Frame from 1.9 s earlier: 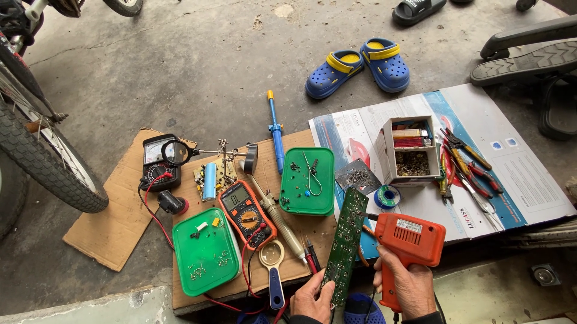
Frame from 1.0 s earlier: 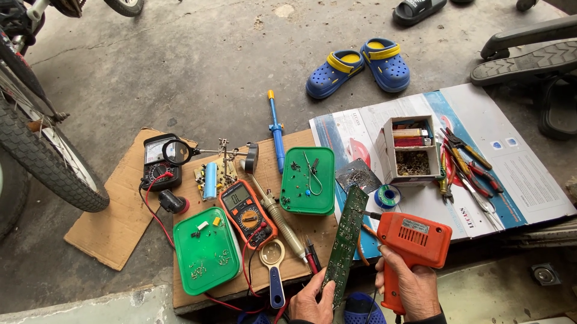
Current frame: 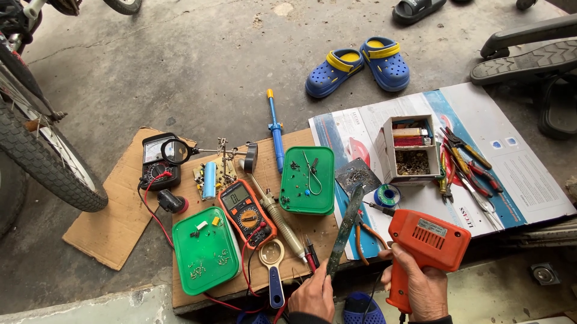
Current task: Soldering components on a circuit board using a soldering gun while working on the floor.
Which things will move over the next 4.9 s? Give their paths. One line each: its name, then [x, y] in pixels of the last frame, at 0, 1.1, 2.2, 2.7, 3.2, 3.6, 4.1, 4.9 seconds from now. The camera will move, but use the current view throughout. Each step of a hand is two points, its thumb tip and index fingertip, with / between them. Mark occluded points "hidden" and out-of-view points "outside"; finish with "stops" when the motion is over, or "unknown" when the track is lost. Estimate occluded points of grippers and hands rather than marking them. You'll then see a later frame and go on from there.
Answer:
long green circuit board: [345, 231] [343, 240] [345, 238] [345, 237] [356, 228] [358, 230] [351, 237] [351, 240]
orange soldering gun: [426, 244] [419, 253] [418, 254] [418, 255] [421, 256] stops
left hand: [328, 278]/[325, 256] [327, 273]/[323, 261] [327, 273]/[324, 260] [326, 272]/[323, 259] [342, 281]/[342, 257] [339, 283]/[348, 262] [337, 276]/[334, 258] [338, 275]/[334, 259]
right hand: [396, 243]/[395, 237] [391, 257]/[387, 254] [391, 257]/[387, 260] [391, 258]/[386, 258] [397, 257]/[385, 257] stops

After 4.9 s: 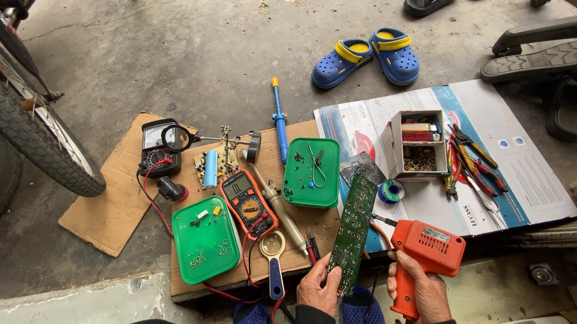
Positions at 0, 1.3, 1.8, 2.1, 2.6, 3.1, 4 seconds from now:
long green circuit board: [352, 234] [351, 234] [349, 226] [354, 198] [342, 223] [350, 228] [348, 231]
orange soldering gun: [426, 250] [423, 250] [427, 248] [432, 252] [435, 253] [431, 251] [415, 244]
left hand: [338, 268]/[335, 253] [337, 268]/[332, 253] [334, 266]/[333, 244] [332, 252]/[331, 230] [329, 262]/[323, 247] [336, 263]/[333, 250] [336, 265]/[332, 252]
right hand: [399, 251]/[390, 252] [398, 252]/[387, 253] [401, 248]/[394, 250] [406, 250]/[396, 252] [409, 252]/[399, 253] [405, 250]/[394, 252] [388, 247]/[382, 248]

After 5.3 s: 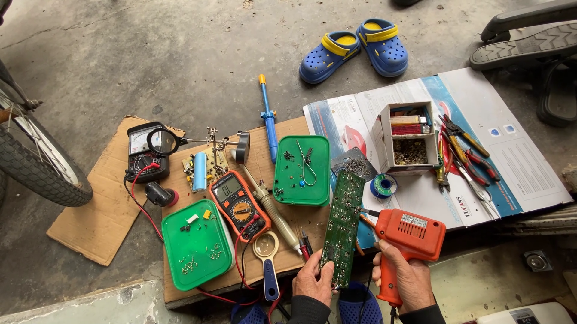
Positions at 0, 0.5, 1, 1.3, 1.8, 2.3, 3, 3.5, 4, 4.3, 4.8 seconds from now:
long green circuit board: [343, 229] [344, 229] [344, 226] [354, 196] [341, 217] [343, 216] [345, 216] [344, 217] [345, 217] [348, 214] [347, 210]
orange soldering gun: [408, 238] [409, 239] [410, 236] [424, 238] [433, 247] [426, 256] [417, 250] [423, 254] [429, 263] [435, 269] [442, 273]
left hand: [330, 264]/[326, 250] [330, 264]/[325, 249] [330, 264]/[326, 247] [328, 251]/[325, 231] [330, 253]/[323, 239] [329, 257]/[325, 242] [330, 260]/[322, 244] [331, 260]/[322, 245] [331, 259]/[328, 244] [332, 261]/[321, 245] [337, 263]/[334, 240]
right hand: [382, 241]/[376, 243] [383, 242]/[376, 244] [383, 238]/[378, 240] [395, 238]/[391, 239] [404, 246]/[396, 248] [399, 259]/[391, 260] [389, 253]/[386, 263] [396, 256]/[393, 251] [401, 266]/[396, 265] [405, 271]/[398, 269] [412, 274]/[408, 274]

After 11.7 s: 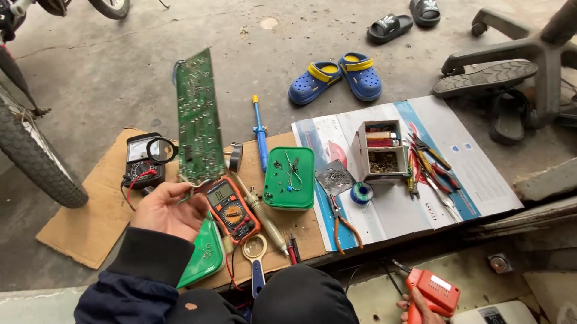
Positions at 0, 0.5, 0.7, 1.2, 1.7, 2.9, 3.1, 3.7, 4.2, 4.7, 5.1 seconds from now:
long green circuit board: [199, 117] [233, 115] [232, 119] [219, 123] [171, 111] [208, 130] [209, 132] [207, 135] [210, 135] stops
left hand: [183, 186]/[178, 188] [230, 172]/[216, 154] [234, 172]/[219, 170] [228, 172]/[220, 167] [199, 164]/[190, 147] [222, 180]/[216, 163] [223, 181]/[217, 164] [219, 180]/[208, 165] stops

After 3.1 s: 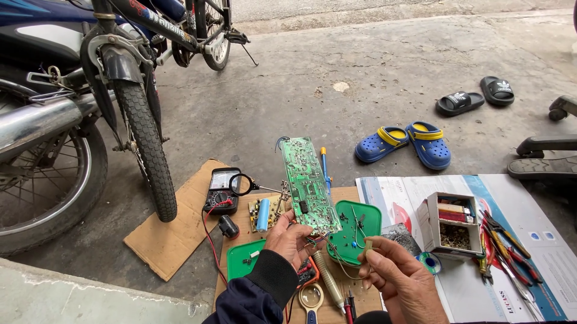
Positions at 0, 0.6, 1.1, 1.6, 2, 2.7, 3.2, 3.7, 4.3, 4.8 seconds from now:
long green circuit board: [308, 185] [304, 186] [306, 186] [307, 189] [307, 190] [292, 170] [437, 214] [575, 249] outside outside
left hand: [310, 229]/[303, 212] [306, 228]/[293, 210] [305, 228]/[292, 212] [305, 228]/[292, 212] [304, 228]/[296, 212] [294, 219]/[278, 202] [382, 249]/[381, 232] [308, 220]/[303, 259] [369, 309]/[366, 286] outside
right hand: [371, 257]/[368, 242] [367, 263]/[366, 251] [359, 266]/[357, 256] [355, 267]/[351, 257] [355, 268]/[351, 257] [350, 275]/[354, 244] [426, 261]/[429, 252] outside [416, 303]/[426, 293] [416, 310]/[423, 301]

